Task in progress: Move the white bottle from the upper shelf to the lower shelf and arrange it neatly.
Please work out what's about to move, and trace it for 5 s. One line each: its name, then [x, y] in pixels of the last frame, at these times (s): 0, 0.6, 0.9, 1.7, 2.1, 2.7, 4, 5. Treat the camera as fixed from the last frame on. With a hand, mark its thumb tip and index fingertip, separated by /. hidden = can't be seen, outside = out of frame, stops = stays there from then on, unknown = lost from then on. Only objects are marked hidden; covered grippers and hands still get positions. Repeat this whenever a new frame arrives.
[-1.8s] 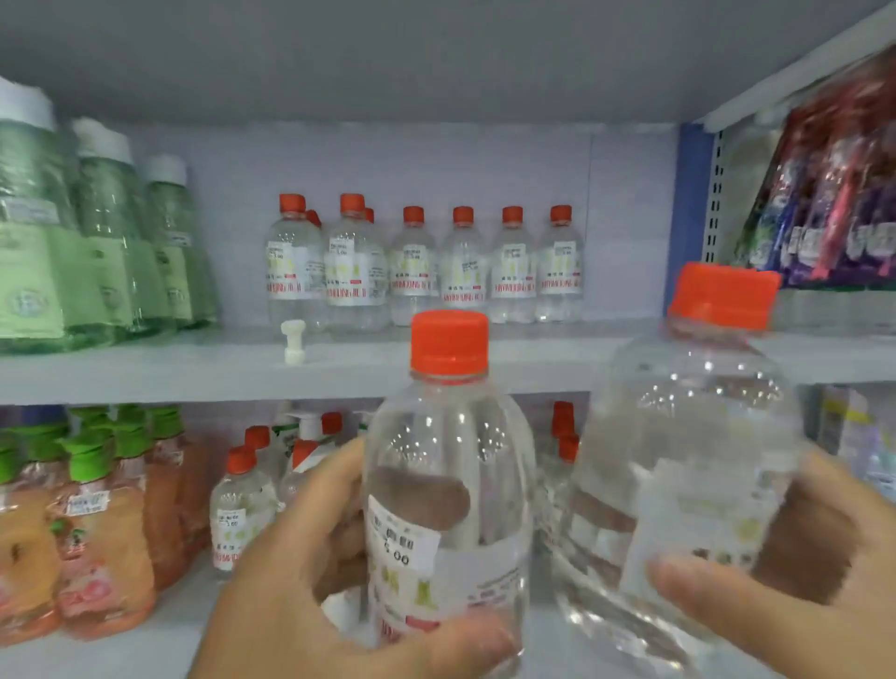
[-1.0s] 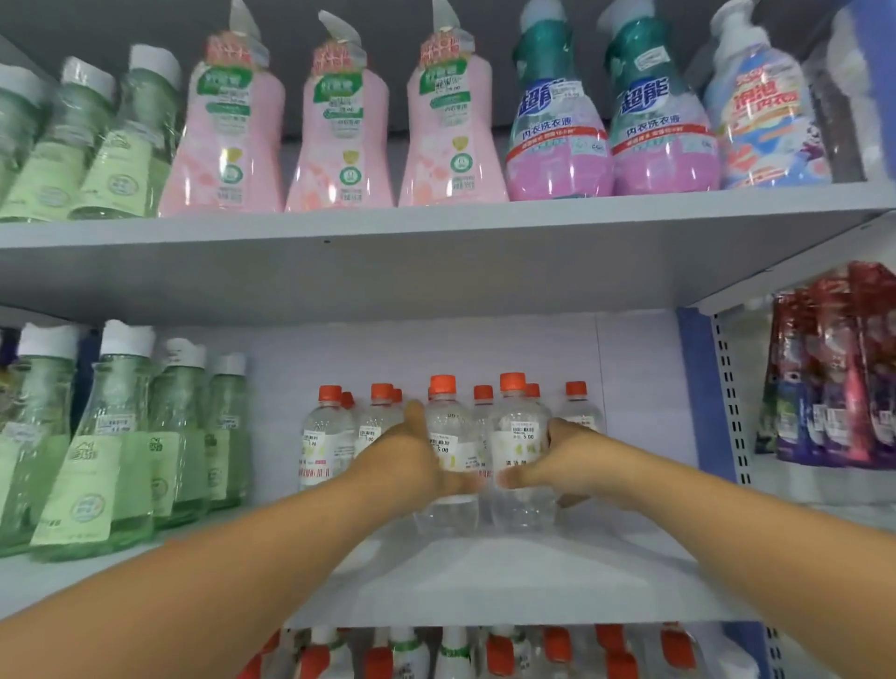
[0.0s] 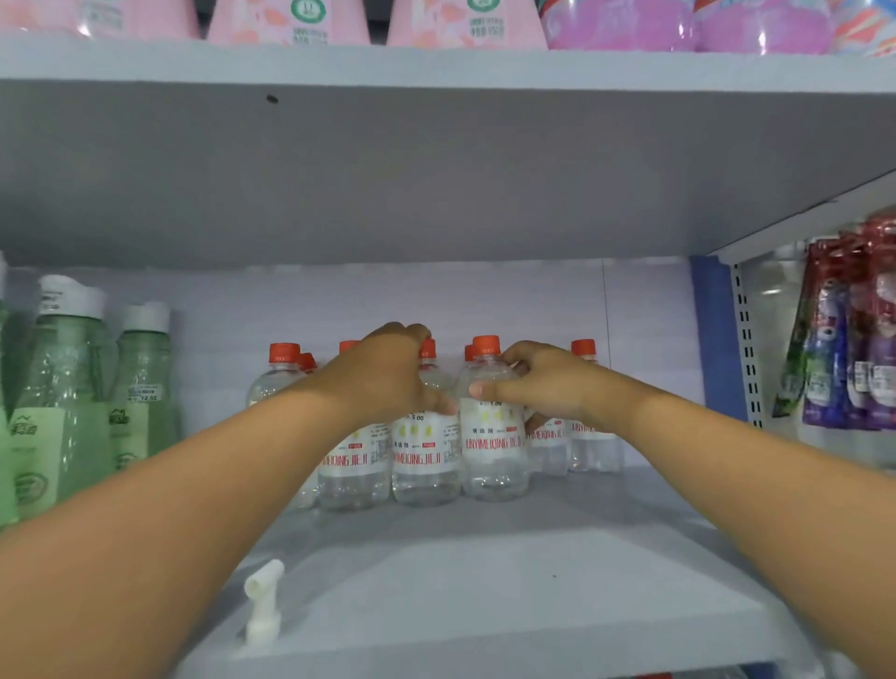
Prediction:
clear bottle with red cap: [491, 423] [490, 422] [508, 430] stops
clear bottle with red cap: hidden hidden outside outside outside hidden [565, 420] [558, 421]
clear bottle with red cap: hidden hidden outside outside outside hidden [637, 416] [628, 418]
left hand: [461, 404]/[430, 328] [453, 389]/[430, 322] [457, 344]/[438, 303] outside/[481, 671] outside unknown
right hand: [467, 388]/[491, 363] [479, 386]/[487, 367] [506, 349]/[514, 324] outside/[661, 672] outside unknown

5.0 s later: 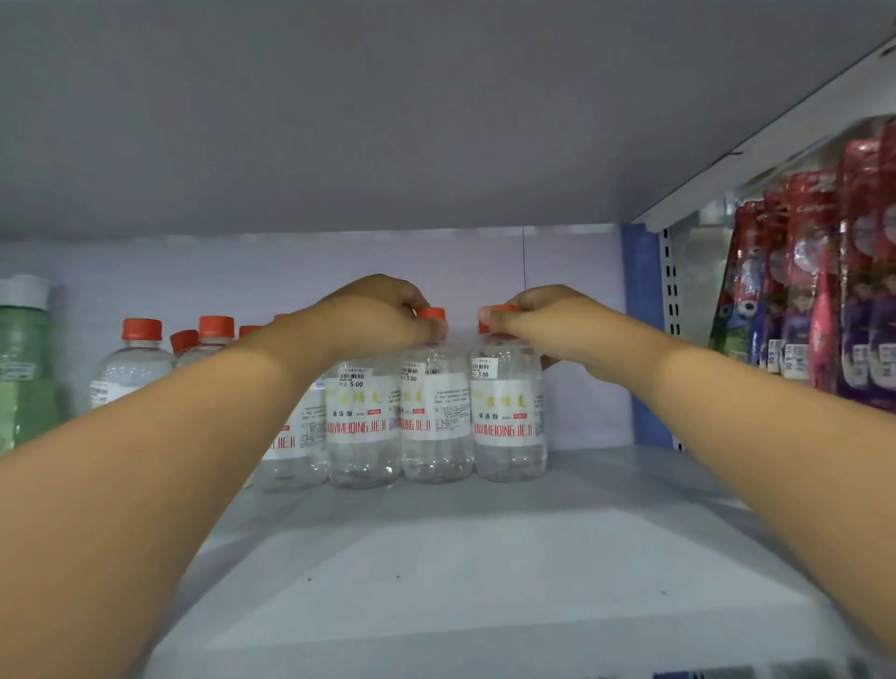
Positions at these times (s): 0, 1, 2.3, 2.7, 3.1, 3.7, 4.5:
clear bottle with red cap: [294, 431] [294, 431] [294, 431] [278, 408] stops
clear bottle with red cap: [134, 375] [134, 375] [134, 375] [134, 375] [134, 375] [134, 375] [103, 418]
clear bottle with red cap: [211, 347] [211, 347] [211, 347] [211, 347] [211, 347] [211, 347] [194, 413]
left hand: [448, 322]/[433, 320] [454, 319]/[421, 319] [415, 288]/[396, 281] [283, 317]/[281, 299] [303, 368]/[303, 323] [268, 333]/[270, 278] [159, 348]/[138, 354]
right hand: [479, 309]/[488, 327] [482, 313]/[489, 329] [494, 303]/[501, 306] [343, 323]/[362, 306] [327, 341]/[350, 322] [323, 339]/[338, 304] [185, 369]/[216, 333]

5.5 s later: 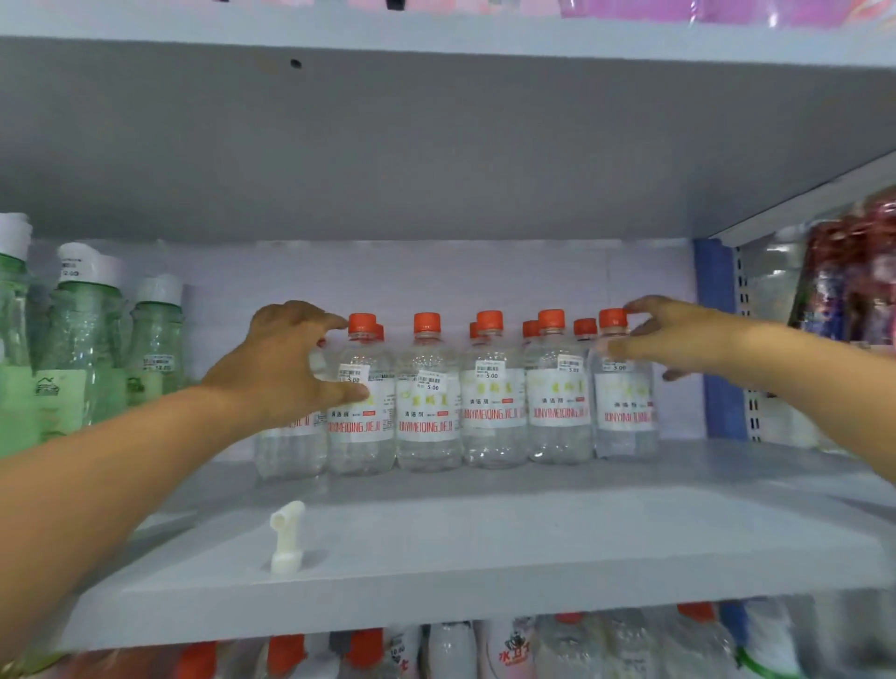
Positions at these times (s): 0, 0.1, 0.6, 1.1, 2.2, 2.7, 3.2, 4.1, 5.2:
clear bottle with red cap: [290, 427] [290, 427] [294, 399] stops
clear bottle with red cap: hidden hidden hidden outside outside outside outside [603, 395] [577, 391]
clear bottle with red cap: hidden hidden hidden outside outside outside outside [838, 390] [662, 390]
left hand: [374, 390]/[345, 317] [368, 374]/[320, 299] [314, 391]/[270, 347] [318, 357]/[286, 326] outside outside outside [678, 392]/[579, 368] [616, 423]/[562, 368]
right hand: [597, 353]/[618, 310] [610, 379]/[620, 343] [601, 373]/[619, 348] [675, 332]/[684, 289] [546, 678]/[569, 655] outside outside [774, 400]/[819, 379] [656, 422]/[661, 372]

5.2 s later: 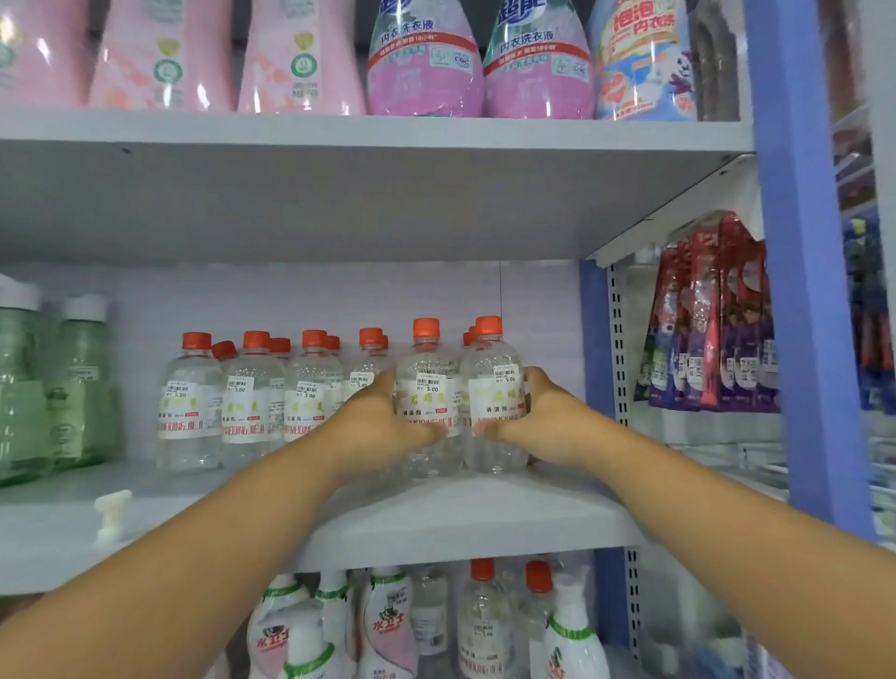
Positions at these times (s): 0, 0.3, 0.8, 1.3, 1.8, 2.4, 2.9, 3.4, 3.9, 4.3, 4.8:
clear bottle with red cap: [428, 399] [427, 399] [427, 399] [427, 400] [428, 398] [432, 371] stops
white pump bottle with green collar: [311, 661] [311, 661] [311, 661] [311, 661] [311, 661] outside outside [315, 673] stops
white pump bottle with green collar: [571, 640] [571, 640] [571, 640] [571, 640] [571, 640] [576, 675] [413, 664] [386, 650] stops
clear bottle with red cap: outside outside outside outside outside outside outside [187, 677] outside outside [20, 465]
clear bottle with red cap: [535, 616] [535, 616] [535, 616] [535, 616] [535, 616] [535, 616] [535, 616] [535, 616] [536, 660] outside [322, 504]
left hand: [444, 427]/[417, 379] [451, 427]/[413, 381] [451, 423]/[415, 384] [451, 425]/[412, 380] [453, 420]/[406, 374] outside outside [217, 664]/[166, 644] outside/[190, 670] outside outside/[93, 426]
right hand: [480, 426]/[505, 382] [475, 420]/[504, 382] [473, 422]/[502, 382] [469, 421]/[503, 388] [466, 423]/[507, 393] outside outside/[412, 677] [435, 672]/[441, 659] [491, 672]/[527, 645] outside [230, 612]/[347, 382]

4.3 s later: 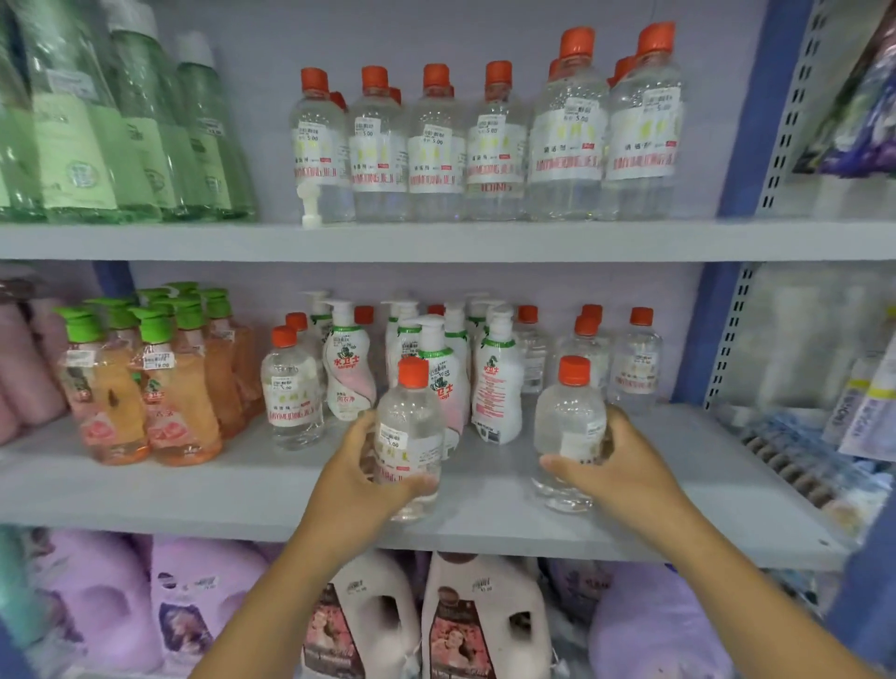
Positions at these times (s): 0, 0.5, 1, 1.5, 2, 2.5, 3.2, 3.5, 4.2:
clear bottle with red cap: [409, 441] outside [398, 128] [407, 128] [414, 139] [420, 137] [418, 132] [401, 139] [401, 139]
clear bottle with red cap: [570, 435] [639, 31] [501, 122] [483, 137] [488, 141] [495, 145] [497, 141] [488, 126] [488, 126]
clear bottle with red cap: [291, 389] [291, 389] [291, 389] [291, 389] [291, 389] [291, 389] [291, 389] [291, 389] [354, 403]
clear bottle with red cap: [584, 350] [584, 350] [584, 350] [584, 350] [584, 350] [584, 350] [584, 350] [584, 350] [575, 369]
left hand: [437, 488]/[402, 413] [435, 97]/outside [434, 158]/[393, 99] [460, 157]/[404, 102] [431, 163]/[403, 101] [432, 171]/[405, 103] [423, 159]/[419, 129] [225, 268]/[231, 257] [373, 434]/[351, 390]
right hand: [542, 467]/[567, 415] [576, 104]/outside [454, 133]/[515, 85] [452, 165]/[512, 77] [479, 30]/[492, 13] [480, 48]/[493, 52] [485, 44]/[497, 34] [558, 195]/[532, 209] [543, 389]/[569, 373]

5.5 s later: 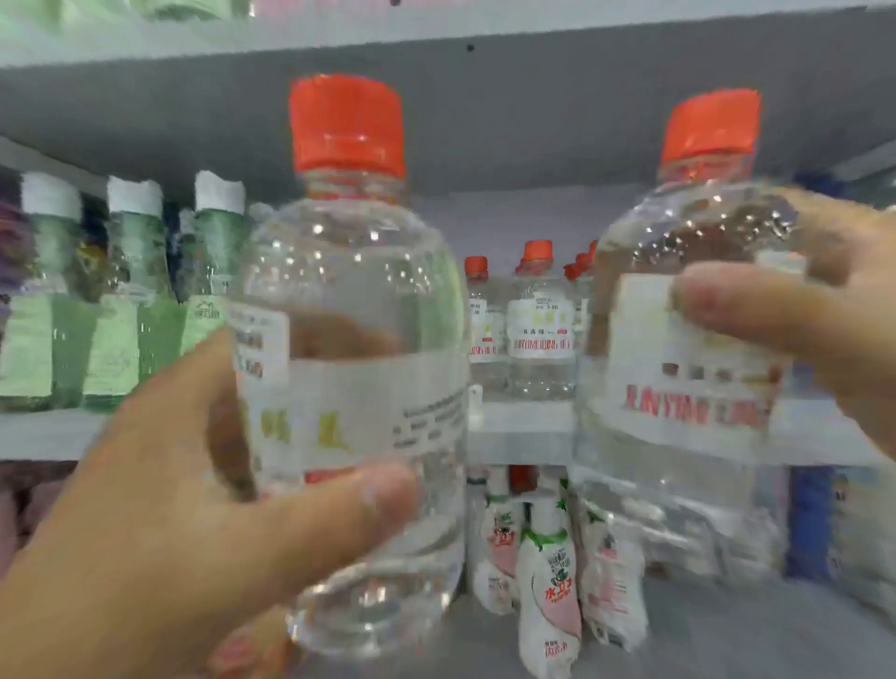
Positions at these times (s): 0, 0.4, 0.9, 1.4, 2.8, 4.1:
clear bottle with red cap: hidden [397, 287] [398, 329] [409, 326] stops
clear bottle with red cap: hidden [478, 251] [468, 326] [474, 326] stops
clear bottle with red cap: [376, 526] [376, 526] [376, 526] [376, 526] [376, 526] [378, 587]

